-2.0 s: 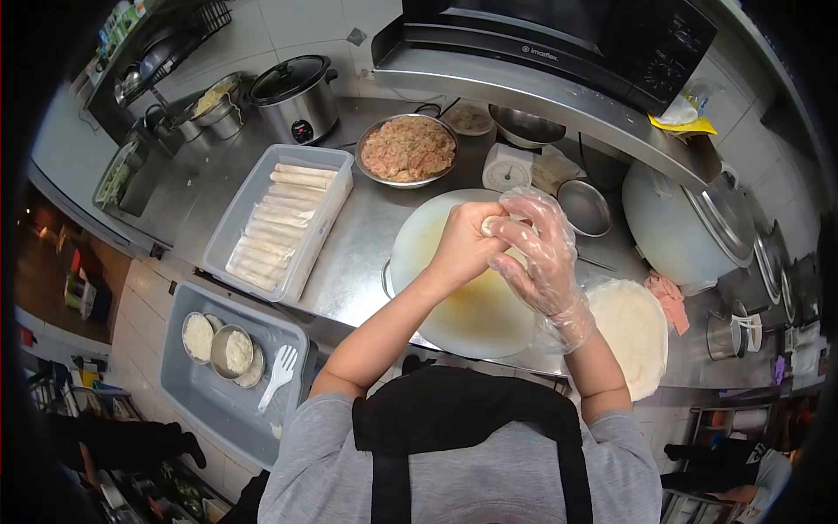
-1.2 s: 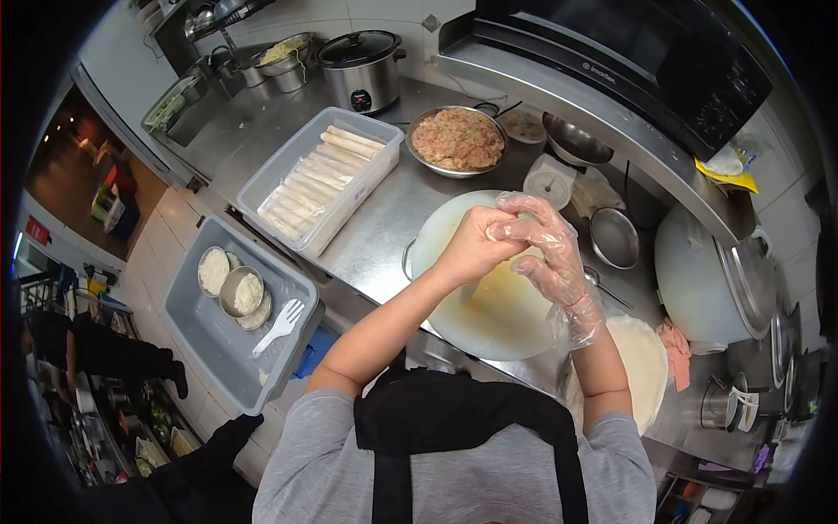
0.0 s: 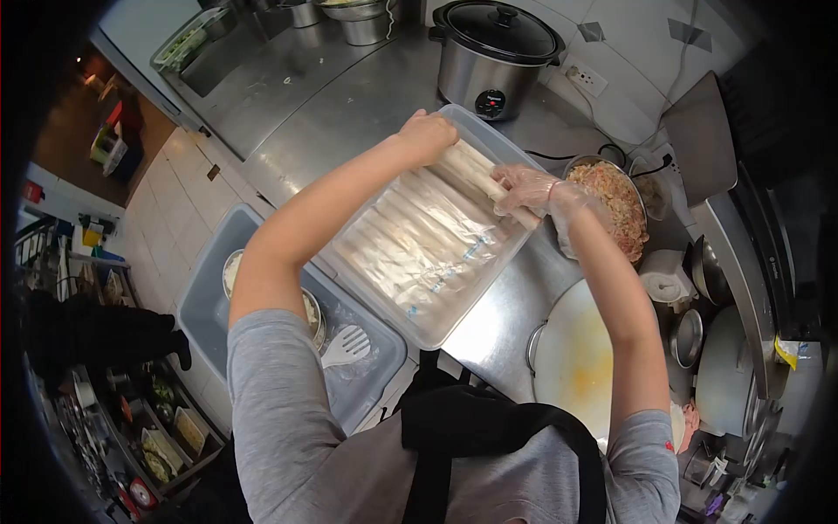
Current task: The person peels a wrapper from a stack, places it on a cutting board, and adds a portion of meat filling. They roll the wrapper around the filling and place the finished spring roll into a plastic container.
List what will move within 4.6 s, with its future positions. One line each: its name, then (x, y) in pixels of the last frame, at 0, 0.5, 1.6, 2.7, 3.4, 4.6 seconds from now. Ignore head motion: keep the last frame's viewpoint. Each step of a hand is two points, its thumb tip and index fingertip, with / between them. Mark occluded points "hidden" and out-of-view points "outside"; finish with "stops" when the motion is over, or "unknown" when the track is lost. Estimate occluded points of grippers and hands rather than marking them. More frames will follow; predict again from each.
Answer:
finished spring roll: (479, 173) (481, 167) (495, 181) stops
thin round spring roll wrapper: (674, 426) (674, 426) (674, 426) (652, 450) (687, 462) (651, 447)
left hand: (433, 151)/(448, 146) (440, 155)/(454, 146) (506, 267)/(520, 246) (657, 450)/(664, 432) (661, 453)/(658, 440) (631, 443)/(631, 441)
right hand: (500, 213)/(493, 193) (508, 202)/(507, 185) (663, 362)/(665, 355) (641, 456)/(652, 452) (717, 489)/(722, 479) (630, 459)/(637, 455)

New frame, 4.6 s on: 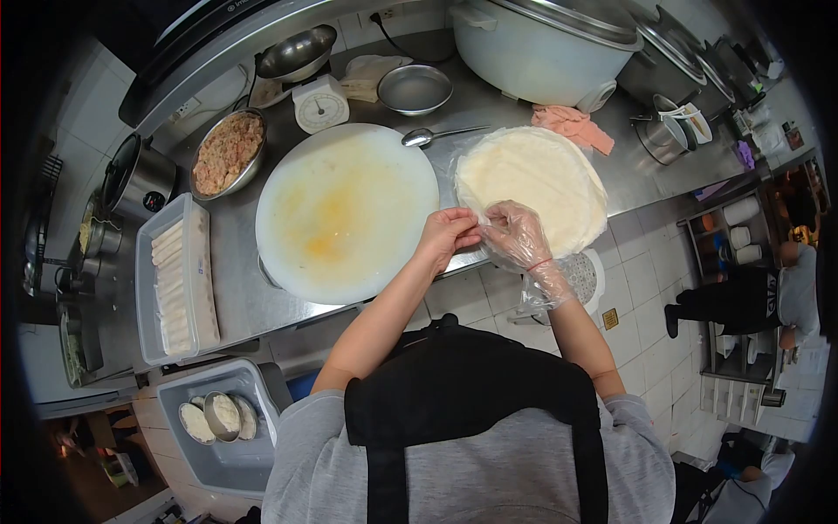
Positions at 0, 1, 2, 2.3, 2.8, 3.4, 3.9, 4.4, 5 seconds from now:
thin round spring roll wrapper: (534, 187) (540, 191) (540, 183) (542, 183) (550, 179) (525, 180) stops
left hand: (473, 216)/(474, 214) (486, 196)/(491, 192) (490, 195)/(491, 194) (492, 181)/(490, 184) (516, 182)/(510, 187) (484, 215)/(486, 217) (481, 224)/(485, 226) (487, 227)/(488, 229) (499, 208)/(479, 199)
right hand: (485, 229)/(492, 216) (597, 162)/(595, 150) (497, 194)/(499, 192) (514, 185)/(509, 192) (527, 181)/(524, 185) (503, 246)/(508, 231) (490, 224)/(491, 227) (488, 221)/(496, 223) (502, 212)/(506, 205)

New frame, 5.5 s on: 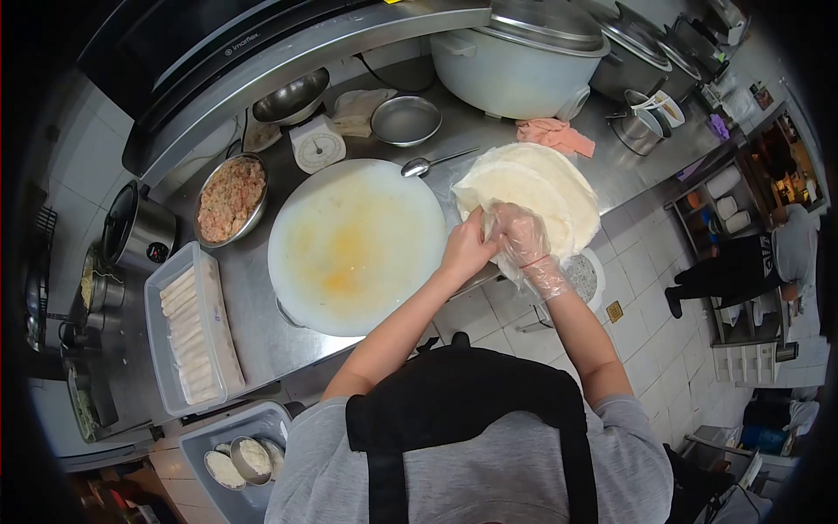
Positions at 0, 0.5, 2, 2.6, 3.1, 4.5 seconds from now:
thin round spring roll wrapper: (528, 198) (522, 204) (660, 129) (340, 267) (351, 250) (349, 263)
left hand: (495, 238)/(484, 212) (466, 241)/(463, 214) (544, 212)/(537, 175) (297, 248)/(337, 216) (317, 272)/(302, 236) (309, 309)/(301, 297)
right hand: (499, 225)/(496, 201) (567, 179)/(565, 170) (656, 107)/(655, 103) (395, 214)/(377, 200) (391, 221)/(388, 195) (426, 236)/(430, 220)

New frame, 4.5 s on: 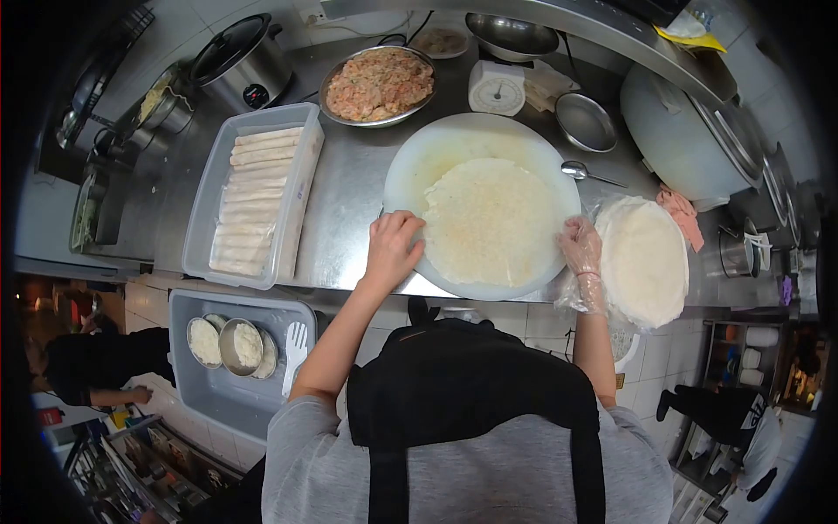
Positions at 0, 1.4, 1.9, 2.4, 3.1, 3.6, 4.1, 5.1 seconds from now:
thin round spring roll wrapper: (490, 221) (483, 212) (468, 201) (494, 214) (466, 203) (488, 210) (476, 219) (457, 210)
left hand: (421, 241)/(421, 225) (438, 168)/(431, 163) (409, 191)/(401, 188) (447, 235)/(455, 218) (421, 172)/(430, 158) (418, 199)/(420, 178) (408, 216)/(412, 197) (395, 198)/(394, 191)
right hand: (559, 237)/(568, 225) (538, 205)/(544, 181) (528, 173)/(535, 158) (561, 201)/(572, 179) (516, 199)/(525, 194) (556, 212)/(563, 202) (541, 218)/(550, 203) (427, 151)/(419, 136)

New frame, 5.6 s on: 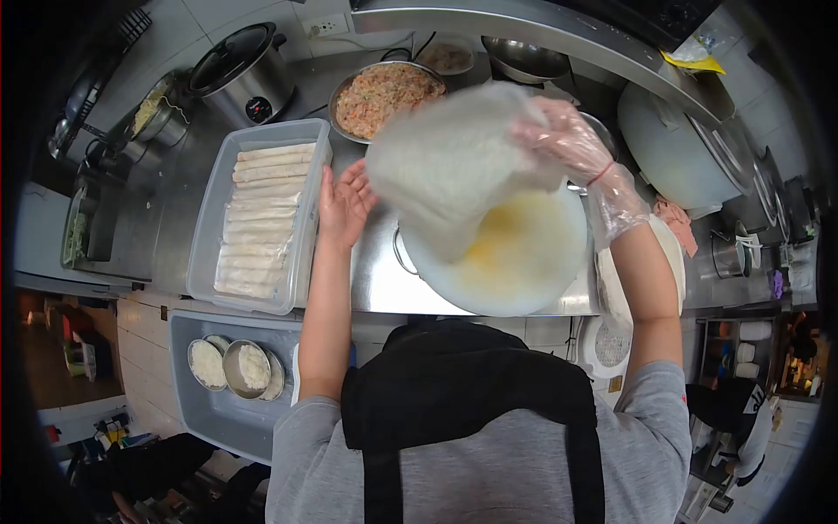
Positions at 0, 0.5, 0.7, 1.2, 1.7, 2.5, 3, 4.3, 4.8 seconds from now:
thin round spring roll wrapper: (452, 164) (494, 224) (493, 224) (505, 223) (516, 230) (579, 126) (536, 96) (552, 101) (552, 101)
thin round spring roll wrapper: (661, 255) (661, 255) (661, 255) (661, 255) (661, 255) (661, 255) (661, 255) (576, 225) (420, 281)
left hand: (322, 168)/(366, 163) (444, 230)/(424, 199) (438, 237)/(438, 213) (461, 224)/(465, 197) (486, 258)/(502, 249) (581, 124)/(580, 123) (558, 94)/(540, 70) (509, 221)/(533, 223) (365, 282)/(391, 268)
right hand: (507, 140)/(506, 137) (545, 229)/(546, 217) (547, 232)/(547, 218) (547, 226)/(548, 213) (550, 226)/(552, 215) (634, 200)/(640, 189) (618, 309)/(633, 284) (662, 187)/(658, 174) (452, 273)/(452, 248)

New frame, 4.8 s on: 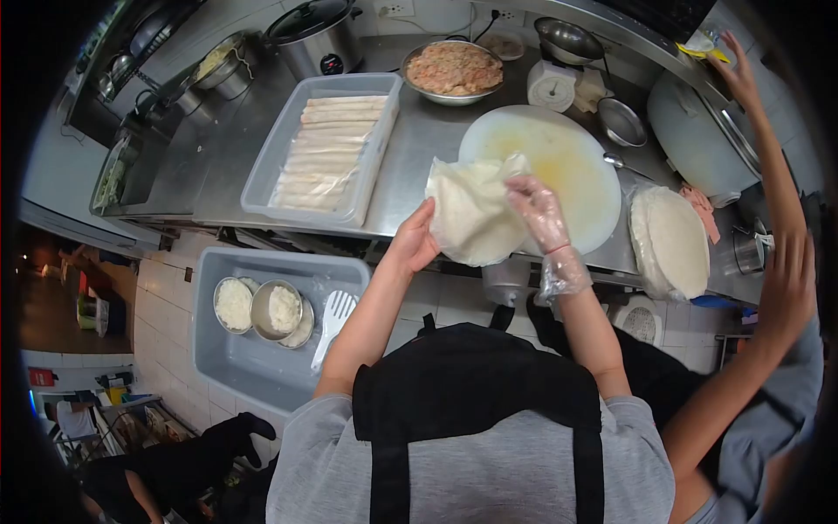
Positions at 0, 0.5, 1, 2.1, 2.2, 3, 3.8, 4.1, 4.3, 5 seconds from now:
thin round spring roll wrapper: (477, 210) (453, 236) (386, 281) (392, 296) (393, 296) (419, 260) (573, 186) (576, 180) (581, 172) (607, 212)
left hand: (428, 198)/(452, 193) (400, 257)/(408, 247) (351, 286)/(366, 280) (356, 299)/(367, 299) (363, 299)/(373, 299) (352, 287)/(369, 283) (565, 137)/(565, 136) (580, 137)/(580, 132) (540, 119)/(536, 113) (558, 152)/(538, 118)
right hand: (509, 196)/(510, 177) (447, 240)/(446, 240) (378, 297)/(374, 288) (356, 311)/(365, 297) (359, 313)/(369, 299) (405, 247)/(406, 254) (621, 194)/(648, 154) (619, 164)/(617, 153) (646, 161)/(643, 153) (685, 194)/(686, 192)

